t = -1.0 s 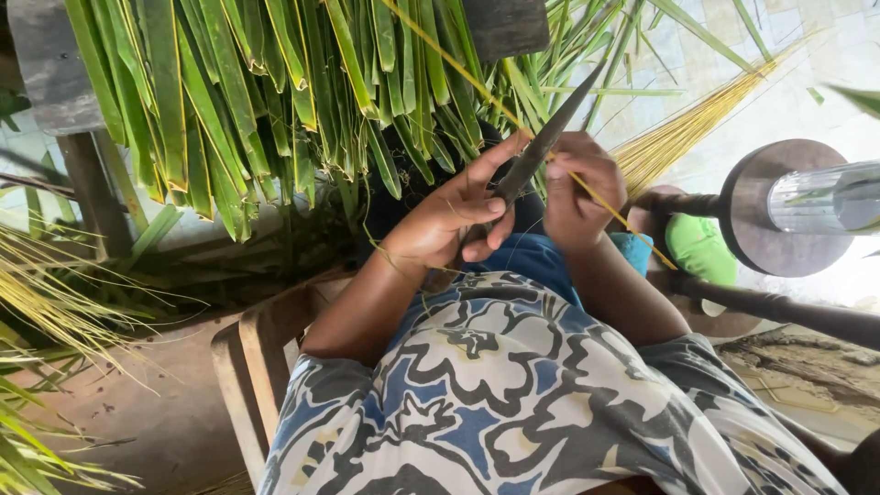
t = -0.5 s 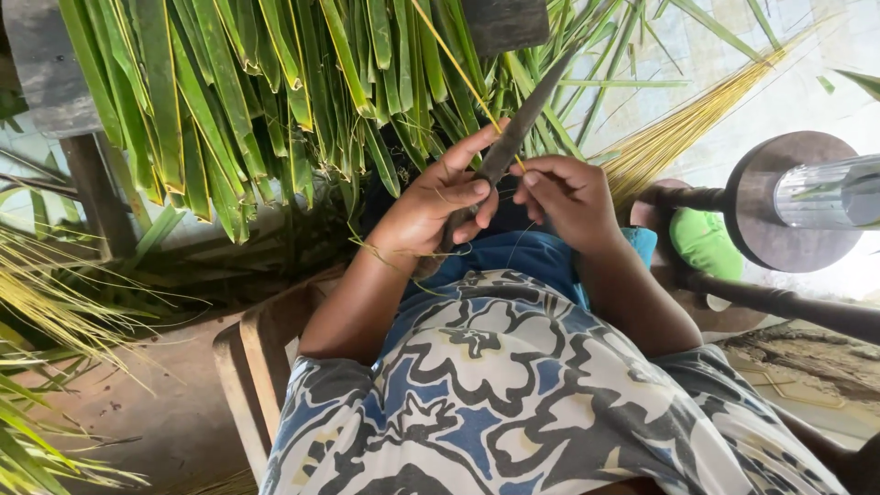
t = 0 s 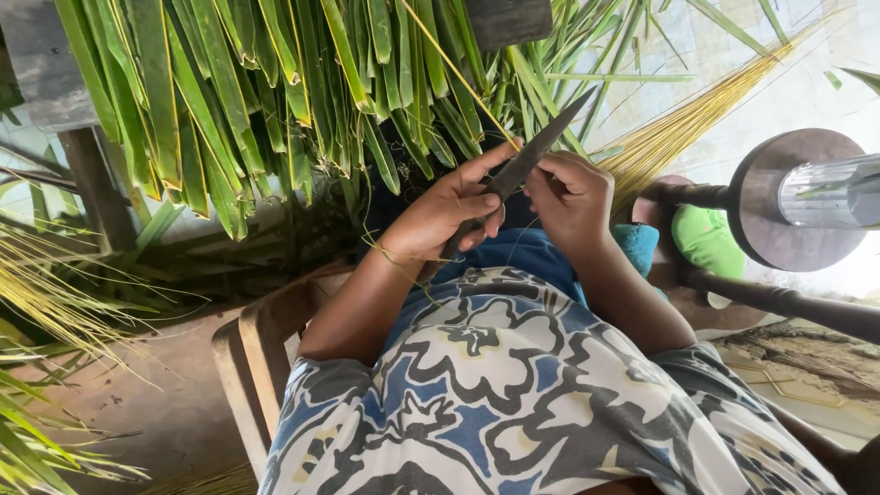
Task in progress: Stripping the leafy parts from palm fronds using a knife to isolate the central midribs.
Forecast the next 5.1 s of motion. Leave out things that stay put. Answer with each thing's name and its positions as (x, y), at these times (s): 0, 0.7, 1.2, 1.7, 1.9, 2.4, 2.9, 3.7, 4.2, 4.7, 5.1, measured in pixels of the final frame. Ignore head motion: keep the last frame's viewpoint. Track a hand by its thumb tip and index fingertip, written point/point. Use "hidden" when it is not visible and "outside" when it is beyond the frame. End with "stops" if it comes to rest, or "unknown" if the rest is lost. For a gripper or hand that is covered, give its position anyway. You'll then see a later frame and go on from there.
long dark-bladed knife: (512, 176) (482, 158) (458, 142) (469, 156) (453, 132) (435, 123) (447, 130) (331, 109) (487, 161) (449, 141) (396, 122)
thin yellow palm midrib: (458, 74) (445, 77) (427, 81) (423, 71) (432, 78) (422, 82) (432, 81) (497, 92) (426, 85) (408, 86) (402, 86)
left hand: (498, 201)/(515, 142) (471, 185)/(482, 126) (449, 170)/(457, 109) (462, 178)/(475, 118) (446, 158)/(451, 96) (429, 159)/(432, 89) (442, 157)/(447, 95) (338, 125)/(305, 60) (481, 181)/(493, 119) (442, 170)/(447, 101) (396, 152)/(385, 81)
right hand: (534, 165)/(523, 159) (520, 178)/(515, 157) (528, 181)/(524, 174) (526, 172)/(517, 166) (541, 185)/(535, 177) (591, 176)/(578, 167) (548, 189)/(542, 181) (665, 149)/(662, 140) (561, 157)/(555, 150) (578, 158)/(576, 154) (623, 146)/(615, 142)

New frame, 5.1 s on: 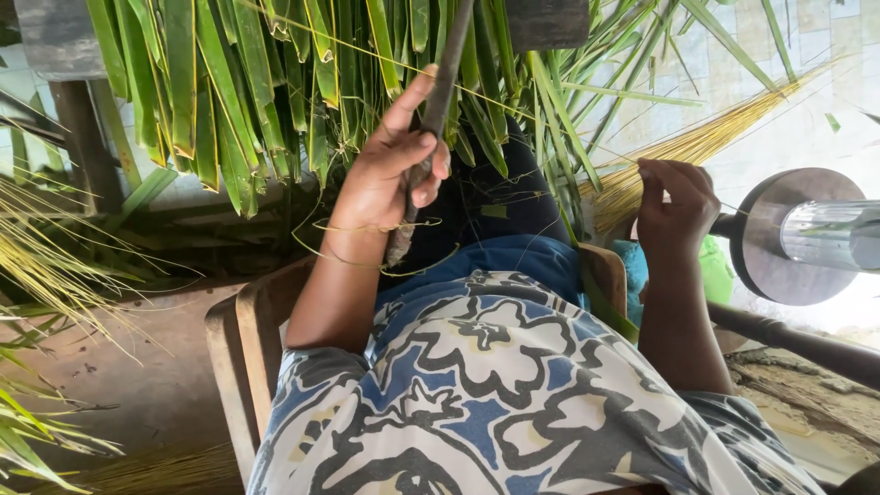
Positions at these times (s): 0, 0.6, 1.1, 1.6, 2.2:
long dark-bladed knife: (435, 117) (265, 95) (548, 161) (561, 118) (593, 100)
thin yellow palm midrib: (440, 80) (512, 105) (545, 98) (585, 90) hidden
left hand: (431, 147)/(427, 73) (267, 95)/(227, 49) (563, 208)/(552, 167) (578, 130)/(570, 122) (596, 119)/(593, 111)
right hand: (649, 167)/(642, 162) (668, 145)/(668, 138) (795, 92)/(789, 87) (596, 140)/(577, 141) (630, 145)/(624, 143)

